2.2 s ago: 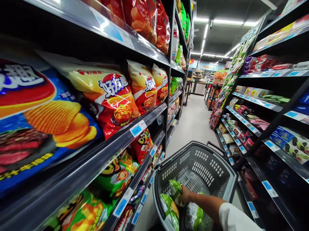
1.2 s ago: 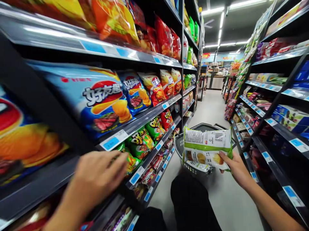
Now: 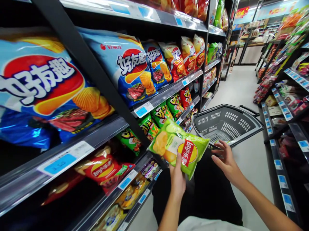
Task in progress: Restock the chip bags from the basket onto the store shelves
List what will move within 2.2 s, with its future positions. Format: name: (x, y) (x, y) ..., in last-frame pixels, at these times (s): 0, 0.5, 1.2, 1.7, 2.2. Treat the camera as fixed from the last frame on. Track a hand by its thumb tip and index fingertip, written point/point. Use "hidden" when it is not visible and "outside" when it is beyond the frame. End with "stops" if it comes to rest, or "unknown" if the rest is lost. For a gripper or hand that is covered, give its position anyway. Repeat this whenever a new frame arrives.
green Lay's chip bag: (179, 148) (202, 154) (212, 166) (190, 166) (166, 167)
left hand: (181, 152)/(176, 146) (224, 191)/(222, 180) (208, 184)/(204, 155) unknown
right hand: (213, 155)/(217, 142) (217, 149)/(220, 135) (217, 161)/(211, 145) unknown

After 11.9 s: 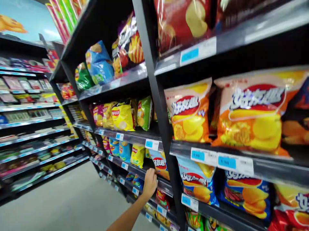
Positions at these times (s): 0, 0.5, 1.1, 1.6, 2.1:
green Lay's chip bag: hidden hidden (122, 226) (110, 165) (106, 163)
left hand: (154, 173)/(156, 174) outside/(123, 224) (106, 172)/(118, 166) (126, 154)/(139, 149) (126, 151)/(141, 150)

